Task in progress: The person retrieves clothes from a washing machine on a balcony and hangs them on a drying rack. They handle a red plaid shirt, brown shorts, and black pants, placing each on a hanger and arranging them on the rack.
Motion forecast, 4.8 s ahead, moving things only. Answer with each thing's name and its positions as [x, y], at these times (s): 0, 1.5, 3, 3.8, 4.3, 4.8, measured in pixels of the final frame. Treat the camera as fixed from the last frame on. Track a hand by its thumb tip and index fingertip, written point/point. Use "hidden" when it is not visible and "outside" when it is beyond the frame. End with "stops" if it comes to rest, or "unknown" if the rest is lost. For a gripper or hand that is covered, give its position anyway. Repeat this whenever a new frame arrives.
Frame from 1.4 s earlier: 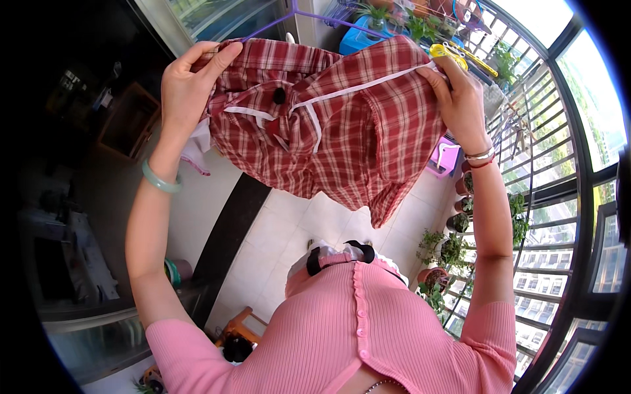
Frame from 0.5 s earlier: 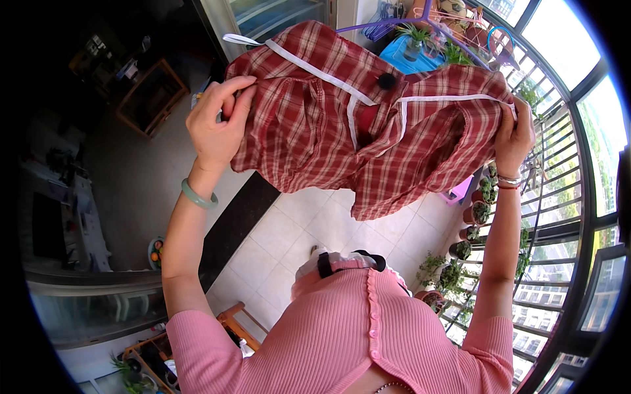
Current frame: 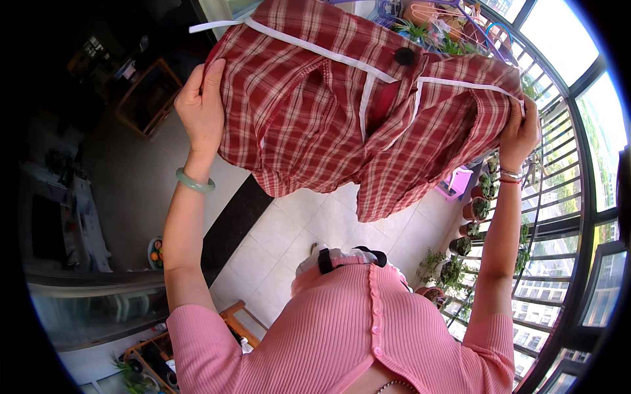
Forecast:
red plaid shorts: [365, 113] [396, 129] [375, 132] [260, 97] [252, 99] [254, 93]
purple hanger: [454, 5] [366, 25] [383, 70] [201, 17] [229, 16] [173, 51]
left hand: [223, 64]/[224, 70] [348, 31]/[363, 17] [378, 78]/[381, 76] [190, 27]/[200, 18] [191, 27]/[201, 20] [169, 60]/[176, 55]
right hand: [513, 98]/[518, 96] [486, 128]/[478, 127] [428, 84]/[444, 73] [384, 35]/[378, 47] [335, 32]/[332, 31] [338, 33]/[333, 30]

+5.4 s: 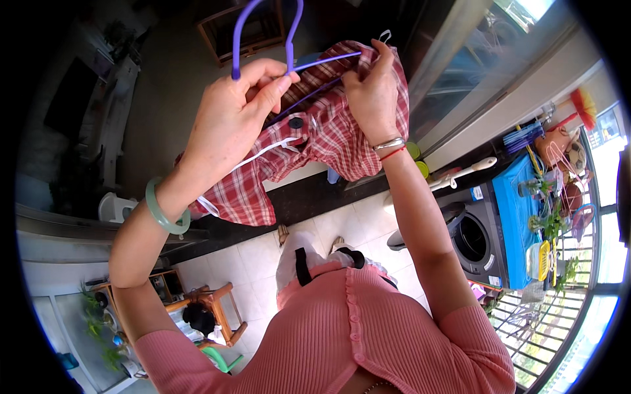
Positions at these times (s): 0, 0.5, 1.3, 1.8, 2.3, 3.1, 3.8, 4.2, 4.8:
red plaid shorts: [306, 143] [251, 109] [285, 90] [279, 91] [271, 97] [275, 101] [275, 95] [267, 79] [288, 65]
purple hanger: [294, 69] [254, 18] [271, 23] [276, 23] [285, 26] [285, 33] [289, 39] [277, 24] outside
left hand: [285, 80]/[290, 76] [236, 35]/[246, 19] [245, 40]/[263, 20] [248, 41]/[267, 20] [257, 37]/[275, 22] [262, 41]/[278, 28] [268, 51]/[283, 35] [265, 30]/[278, 17] [248, 8]/outside
right hand: [350, 71]/[378, 45] [364, 36]/[360, 43] [375, 63]/[376, 62] [364, 64]/[368, 65] [373, 73]/[376, 79] [376, 91]/[384, 90] [380, 80]/[384, 74] [357, 72]/[363, 63] [379, 41]/[389, 41]

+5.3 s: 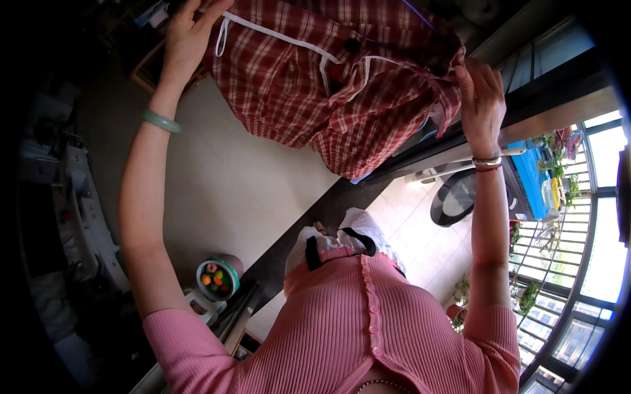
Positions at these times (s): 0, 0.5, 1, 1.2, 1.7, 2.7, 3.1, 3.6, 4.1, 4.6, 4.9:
red plaid shorts: [340, 89] [330, 73] [314, 63] [307, 60] [288, 48] [310, 40] [355, 53] [360, 65] [356, 75] stops
purple hanger: [414, 12] outside outside outside outside outside [421, 22] hidden hidden hidden hidden
left hand: [223, 5]/outside outside outside outside [194, 16]/[199, 13] [299, 121]/[296, 125] [346, 103]/[340, 106] [360, 113]/[357, 118] [379, 135]/[383, 140] [440, 229]/[441, 234] [466, 265]/[465, 268]
right hand: [457, 67]/[460, 62] [431, 45]/[425, 36] [389, 19]/[394, 16] [370, 13]/[376, 11] [329, 21]/[335, 19] [365, 32]/[370, 42] [419, 51]/[417, 52] [425, 73]/[419, 81] [424, 156]/[406, 146] [451, 253]/[449, 240] [467, 284]/[466, 274]

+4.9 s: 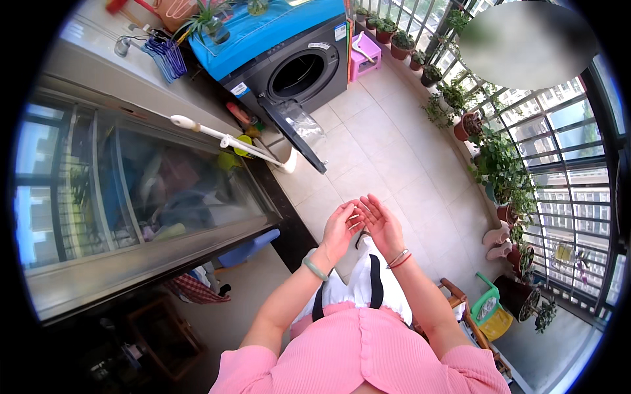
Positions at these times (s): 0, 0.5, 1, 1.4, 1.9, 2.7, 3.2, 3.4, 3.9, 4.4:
brown knit garment: hidden hidden hidden hidden [305, 79] [347, 87] [380, 71] [391, 58] [403, 42] [411, 45]
left hand: [348, 204]/[355, 202] [332, 106]/[336, 106] [304, 68]/[304, 71] [295, 63]/[294, 62] [297, 78]/[297, 84] [316, 81]/[318, 82] [359, 65]/[374, 78] [366, 40]/[395, 48] [386, 22]/[407, 33] [316, 35]/[325, 36]
right hand: [382, 203]/[368, 196] [372, 121]/[360, 120] [345, 90]/[336, 92] [347, 96]/[340, 97] [337, 86]/[331, 91] [373, 86]/[371, 89] [380, 66]/[380, 57] [394, 77]/[385, 64] [430, 52]/[420, 53] [478, 36]/[476, 29]

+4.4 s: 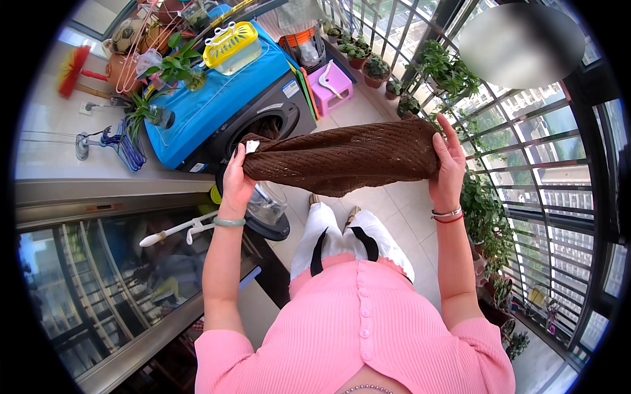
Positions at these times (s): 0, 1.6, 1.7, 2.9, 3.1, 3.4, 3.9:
brown knit garment: [340, 158] [318, 138] [318, 132] [341, 75] [340, 55] [339, 32] [333, 32]
left hand: [241, 144]/[253, 138] [319, 79]/[339, 93] [318, 78]/[337, 91] [348, 71]/[345, 73] [350, 57]/[348, 58] [343, 34]/[341, 35] [339, 34]/[336, 34]
right hand: [437, 136]/[440, 114] [335, 134]/[333, 123] [339, 134]/[340, 126] [342, 56]/[344, 60] [337, 21]/[338, 22] [327, 8]/[333, 4] [328, 4]/[330, 5]

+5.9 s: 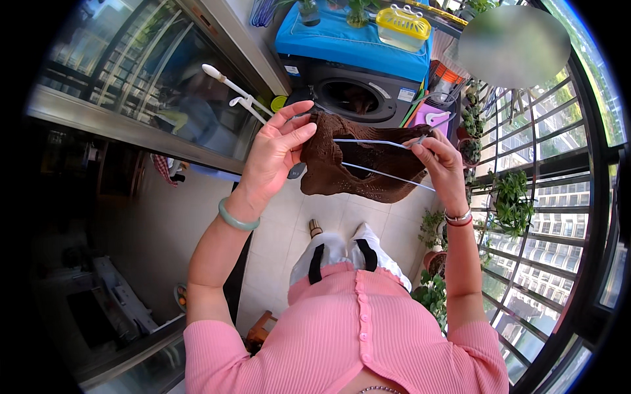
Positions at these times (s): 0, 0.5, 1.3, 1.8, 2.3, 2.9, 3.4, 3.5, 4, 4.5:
brown knit garment: [355, 163] [231, 195] [132, 230] [116, 229] [105, 198] [99, 199] [91, 186] [84, 186] [92, 175] [102, 169]
light blue hanger: [406, 146] [266, 157] [115, 204] [94, 204] [96, 198] [90, 187] [78, 176] [77, 171] [75, 149] [91, 144]
left hand: [310, 126]/[310, 104] [186, 179]/[179, 168] [103, 237]/[98, 234] [93, 239]/[88, 238] [90, 225]/[84, 222] [82, 212]/[77, 208] [77, 200]/[75, 199] [76, 196]/[74, 195] [78, 175]/[78, 174] [90, 160]/[92, 160]
right hand: [413, 148]/[409, 145] [269, 157]/[272, 157] [153, 170]/[152, 167] [137, 174]/[136, 173] [122, 145]/[123, 144] [114, 143]/[114, 141] [92, 155]/[87, 149] [90, 155]/[84, 151] [90, 137]/[93, 133] [99, 154]/[104, 151]

